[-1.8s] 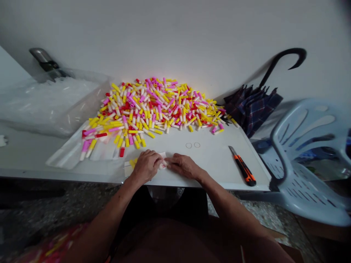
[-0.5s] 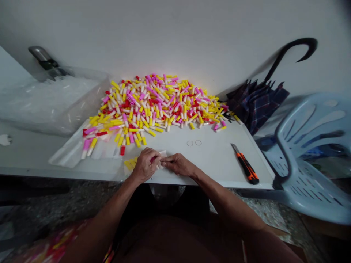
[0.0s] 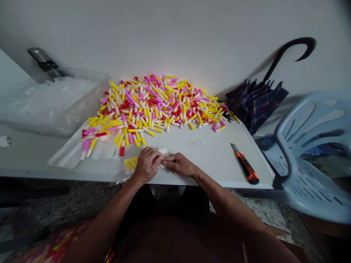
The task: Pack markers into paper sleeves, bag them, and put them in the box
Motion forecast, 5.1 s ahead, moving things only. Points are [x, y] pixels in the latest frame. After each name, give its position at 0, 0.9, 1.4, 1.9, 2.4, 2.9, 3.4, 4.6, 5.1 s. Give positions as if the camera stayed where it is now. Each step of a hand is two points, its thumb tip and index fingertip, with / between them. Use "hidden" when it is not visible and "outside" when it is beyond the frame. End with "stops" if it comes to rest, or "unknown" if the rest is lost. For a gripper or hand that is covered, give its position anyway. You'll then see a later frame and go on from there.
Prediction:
clear bag of colored markers: [144, 163] [148, 161] [154, 166] [151, 185] [151, 199] [151, 208] [158, 186] outside outside
white printed paper sleeve: [156, 157] [160, 155] [161, 158] [155, 181] [157, 189] [174, 173] [205, 150] stops
left hand: [162, 156]/[162, 159] [164, 154]/[165, 157] [168, 155]/[162, 152] [170, 168]/[163, 172] [168, 180]/[165, 184] [168, 186]/[163, 192] [165, 161]/[163, 171] [256, 226]/[249, 230] [243, 219]/[236, 220]
right hand: [162, 163]/[159, 166] [166, 157]/[169, 154] [168, 158]/[171, 164] [169, 166]/[173, 172] [166, 173]/[176, 181] [181, 158]/[189, 166] [194, 153]/[191, 159] outside unknown

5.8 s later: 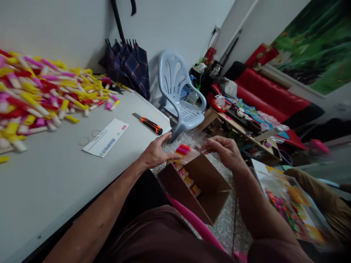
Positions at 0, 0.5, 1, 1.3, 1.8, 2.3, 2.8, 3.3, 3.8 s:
clear bag of colored markers: [186, 153] [123, 179] [121, 236] [118, 237] [117, 242] [115, 253] [119, 239] [144, 189] [160, 174]
left hand: [179, 158]/[173, 135] [118, 156]/[119, 158] [104, 214]/[108, 214] [104, 216]/[109, 212] [102, 221]/[108, 211] [88, 242]/[101, 251] [111, 242]/[102, 227] [134, 205]/[142, 195] [146, 179]/[160, 172]
right hand: [208, 141]/[204, 147] [130, 148]/[134, 162] [116, 200]/[121, 212] [117, 200]/[120, 211] [117, 210]/[111, 213] [124, 221]/[119, 231] [124, 232]/[119, 223] [168, 165]/[153, 178] [165, 174]/[159, 168]

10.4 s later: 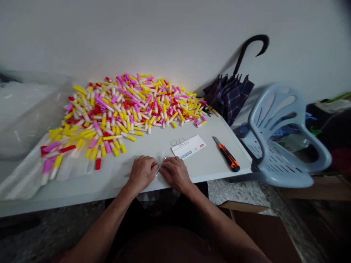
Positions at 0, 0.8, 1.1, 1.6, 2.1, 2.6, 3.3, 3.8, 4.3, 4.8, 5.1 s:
white printed paper sleeve: [188, 148] [188, 147] [190, 149] [202, 158] [198, 167] [192, 166] [187, 161] [167, 161] [160, 161] stops
clear plastic bag: [156, 167] [158, 170] [161, 167] [159, 167] [157, 169] [156, 169] [155, 167] [141, 168] [131, 170] stops
yellow-capped white marker: hidden hidden hidden hidden hidden hidden hidden hidden hidden [175, 124] [181, 137]
left hand: [156, 165]/[156, 168] [158, 168]/[159, 167] [161, 166]/[162, 170] [161, 163]/[161, 166] [162, 164]/[162, 167] [163, 165]/[163, 167] [162, 165]/[164, 166] [161, 163]/[161, 165] stops
right hand: [161, 169]/[161, 168] [191, 145]/[202, 140] [199, 144]/[204, 142] [222, 161]/[219, 163] [217, 167]/[216, 170] [210, 165]/[209, 167] [202, 157]/[203, 162] [180, 156]/[183, 160] [172, 158]/[179, 157] [174, 126]/[175, 127] [184, 139]/[185, 142]

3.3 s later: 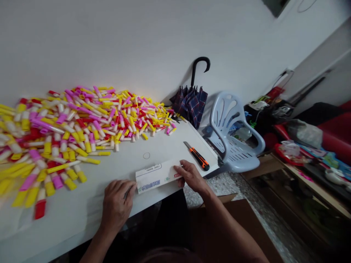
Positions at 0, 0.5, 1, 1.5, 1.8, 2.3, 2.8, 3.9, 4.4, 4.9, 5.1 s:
white printed paper sleeve: [159, 175] [138, 179] [131, 181] stops
clear plastic bag: [126, 189] [108, 196] [96, 201] [94, 204] stops
yellow-capped white marker: hidden hidden hidden [146, 136] [153, 148] [153, 164] [154, 169] [139, 176] [135, 181] [132, 184] [133, 185]
left hand: [135, 185]/[137, 185] [133, 182]/[134, 184] [129, 182]/[131, 185] stops
right hand: [175, 166]/[177, 170] [155, 168]/[158, 173] [147, 172]/[154, 170] [145, 138]/[147, 139] [157, 150]/[159, 153] [158, 159]/[159, 160] [154, 158]/[153, 160] [143, 178]/[144, 180] [146, 183]/[141, 182] [142, 183]/[143, 176] [144, 185]/[145, 178]

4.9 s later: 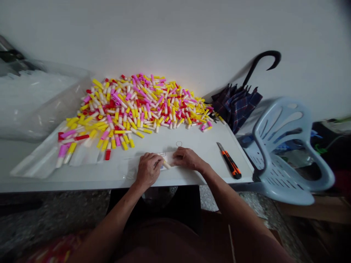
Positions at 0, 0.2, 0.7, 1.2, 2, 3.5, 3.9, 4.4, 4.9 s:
white printed paper sleeve: [165, 159] [165, 160] [165, 160] [164, 164] [160, 164] [160, 164] [161, 164] [159, 165] [159, 171]
clear plastic bag: [137, 166] [137, 166] [137, 165] [137, 164] [137, 162] [135, 164] [134, 163] [131, 160] [128, 161]
left hand: [163, 160]/[164, 162] [163, 160]/[164, 162] [162, 160]/[163, 163] [162, 161]/[162, 164] [160, 161]/[159, 162] [159, 161]/[159, 164] [160, 162]/[159, 165] [157, 163]/[158, 163] [154, 163]/[153, 166]
right hand: [172, 165]/[173, 160] [173, 167]/[175, 162] [167, 169]/[166, 147] [163, 171]/[156, 155] [178, 143]/[177, 138] [170, 167]/[168, 165] [163, 169]/[168, 158] [155, 173]/[155, 153] [152, 176]/[155, 155]

